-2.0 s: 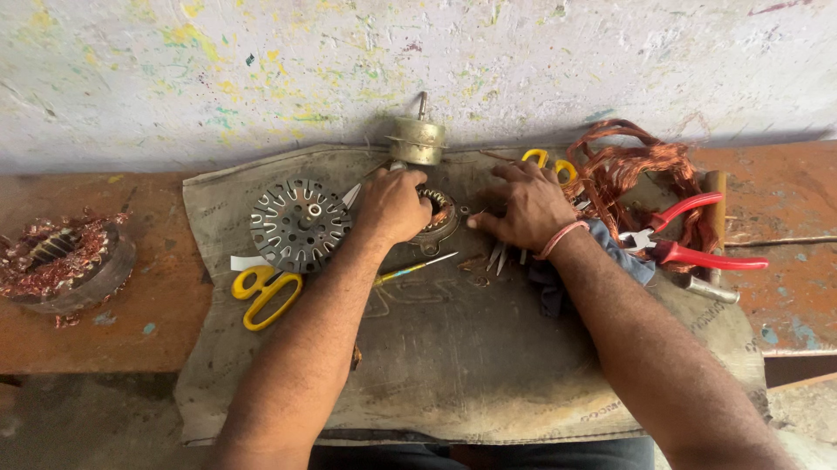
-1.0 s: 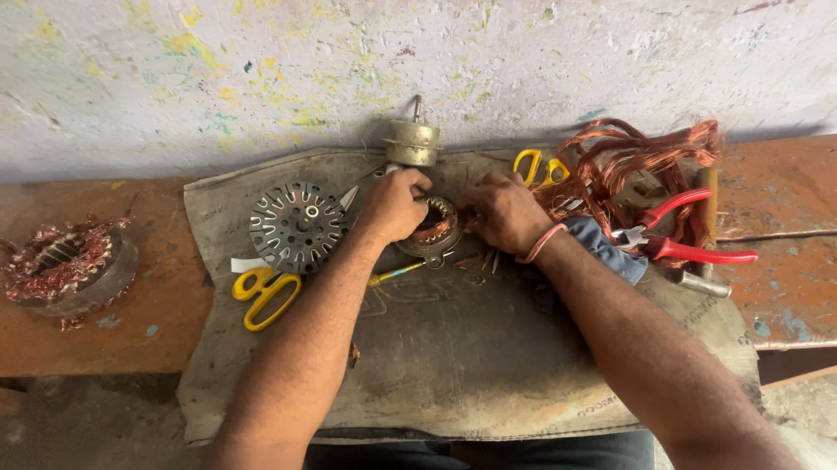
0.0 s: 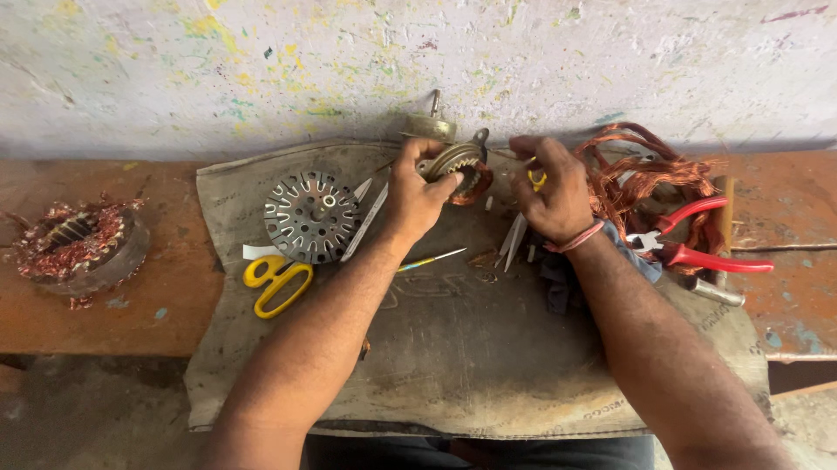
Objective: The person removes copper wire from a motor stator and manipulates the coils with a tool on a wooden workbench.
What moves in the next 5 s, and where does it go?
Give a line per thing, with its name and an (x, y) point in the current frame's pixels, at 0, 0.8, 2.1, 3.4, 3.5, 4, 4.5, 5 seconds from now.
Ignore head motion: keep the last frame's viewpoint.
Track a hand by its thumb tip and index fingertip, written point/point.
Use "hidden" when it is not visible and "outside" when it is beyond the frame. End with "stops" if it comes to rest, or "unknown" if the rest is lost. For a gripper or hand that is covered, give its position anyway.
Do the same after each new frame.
small motor stator with copper coils: (460, 172) (477, 171) (491, 172) stops
bundle of copper wire coils: (643, 180) (659, 187) stops
left hand: (460, 177)/(441, 152) (473, 177)/(457, 163) (479, 177)/(470, 154) (479, 169)/(479, 158) (481, 169)/(482, 158) (478, 164)/(470, 167) (475, 162)/(460, 167) (481, 169)/(486, 174)
right hand: (517, 172)/(515, 144) (505, 190)/(520, 119) (492, 220)/(485, 199) (489, 221)/(483, 200) (488, 222)/(482, 200) (486, 225)/(485, 205) (493, 196)/(492, 193) (492, 202)/(487, 191)

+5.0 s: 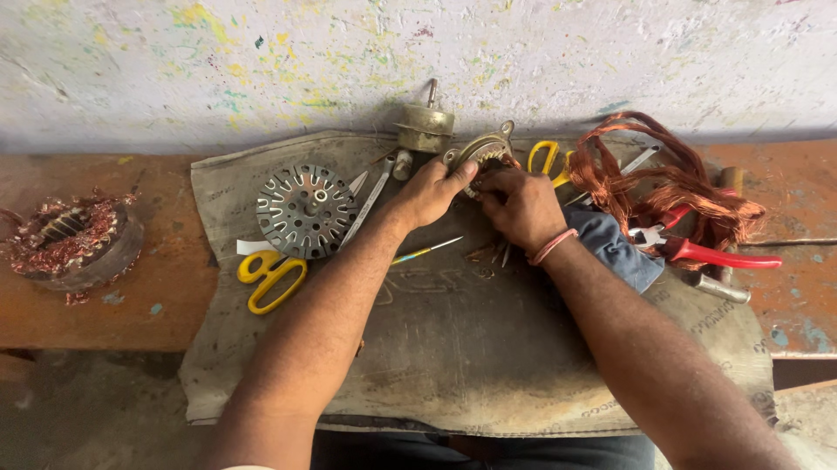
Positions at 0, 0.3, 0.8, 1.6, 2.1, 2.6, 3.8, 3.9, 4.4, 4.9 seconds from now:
right hand: (486, 197)/(482, 185) (486, 199)/(483, 185) (487, 199)/(483, 185) (483, 198)/(481, 184) (483, 195)/(481, 185) (484, 194)/(485, 182) (479, 197)/(490, 194) (481, 197)/(491, 197) (477, 196)/(483, 194) (470, 230)/(470, 221)

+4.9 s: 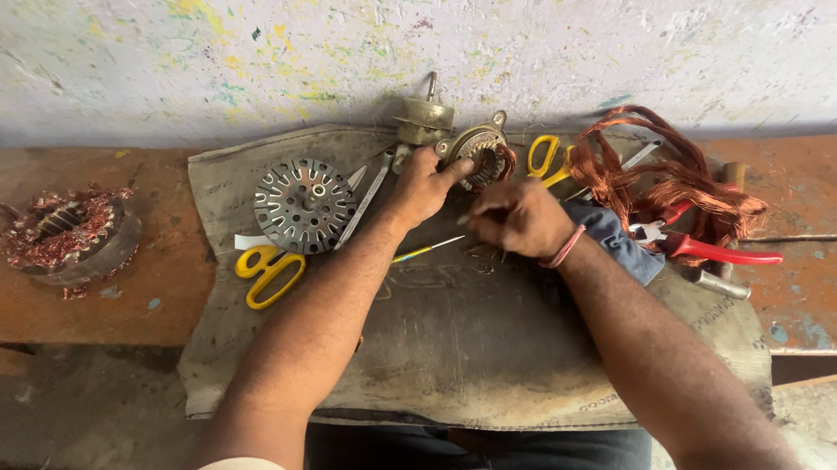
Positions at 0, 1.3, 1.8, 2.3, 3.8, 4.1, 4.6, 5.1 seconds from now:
small white insulation piece: (464, 219) (434, 286) stops
left hand: (474, 163)/(471, 155) (467, 163)/(468, 149) (468, 161)/(468, 146) (468, 160)/(466, 144) (468, 161)/(468, 143) (470, 160)/(466, 138) (467, 159)/(465, 148) (468, 159)/(466, 145)
right hand: (471, 228)/(472, 218) (483, 192)/(489, 189) (485, 185)/(490, 179) (480, 194)/(484, 189) (483, 190)/(486, 185) (480, 179)/(488, 175) (475, 200)/(492, 182) (483, 188)/(487, 181)

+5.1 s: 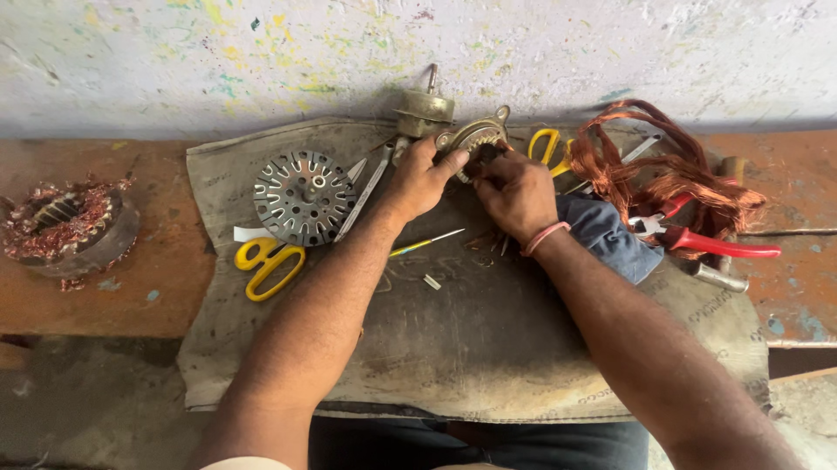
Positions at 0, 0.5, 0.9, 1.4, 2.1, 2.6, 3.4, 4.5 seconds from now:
right hand: (480, 183)/(484, 176) (483, 175)/(487, 169) (474, 185)/(473, 173) (477, 176)/(479, 173) (480, 184)/(482, 162) (473, 186)/(478, 157) (478, 179)/(482, 161) (482, 178)/(490, 160)

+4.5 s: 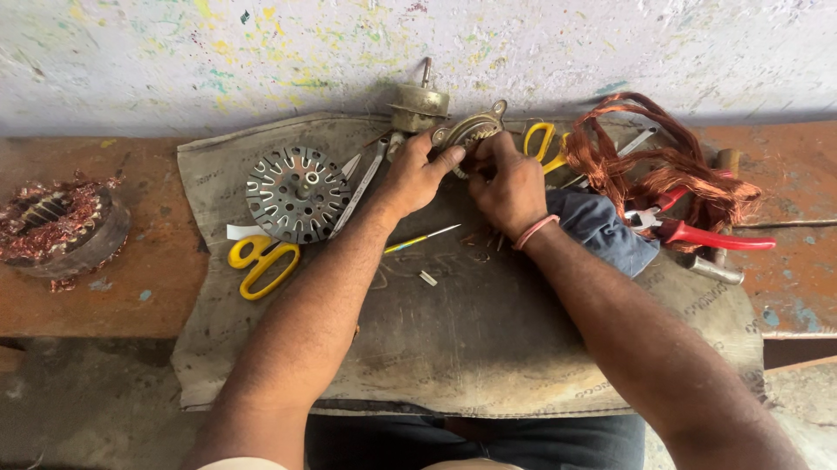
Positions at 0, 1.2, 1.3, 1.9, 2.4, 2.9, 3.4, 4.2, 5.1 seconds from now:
small motor stator with copper coils: (472, 142) (473, 143) (472, 142) (472, 143) (475, 143) (473, 143) (472, 142) (475, 142) (490, 158)
left hand: (462, 150)/(459, 134) (462, 151)/(461, 133) (462, 149)/(462, 132) (463, 149)/(461, 128) (465, 151)/(458, 126) (464, 151)/(459, 133) (460, 152)/(461, 137) (461, 148)/(451, 138) (484, 165)/(479, 137)
right hand: (477, 172)/(485, 153) (480, 165)/(491, 155) (480, 165)/(482, 151) (484, 156)/(491, 142) (476, 162)/(481, 147) (476, 165)/(493, 151) (486, 178)/(482, 152) (472, 187)/(488, 137) (497, 162)/(505, 127)

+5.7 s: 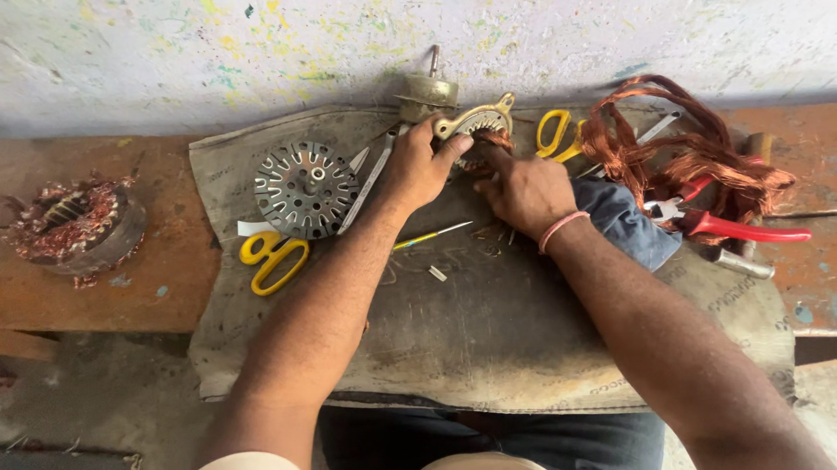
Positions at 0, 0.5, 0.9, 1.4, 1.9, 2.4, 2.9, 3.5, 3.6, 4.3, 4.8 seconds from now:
left hand: (468, 141)/(454, 125) (468, 140)/(460, 122) (472, 142)/(463, 124) (467, 137)/(463, 128) (469, 139)/(467, 120) (468, 139)/(471, 129) (467, 140)/(472, 139) (466, 140)/(477, 132) (466, 141)/(475, 133) stops
right hand: (481, 186)/(491, 162) (484, 179)/(490, 160) (481, 178)/(489, 163) (477, 185)/(474, 169) (478, 186)/(478, 169) (480, 167)/(474, 158) (477, 170)/(474, 162) (472, 172)/(472, 163) (473, 172)/(471, 161) (473, 161)/(475, 158) (472, 162)/(476, 161)

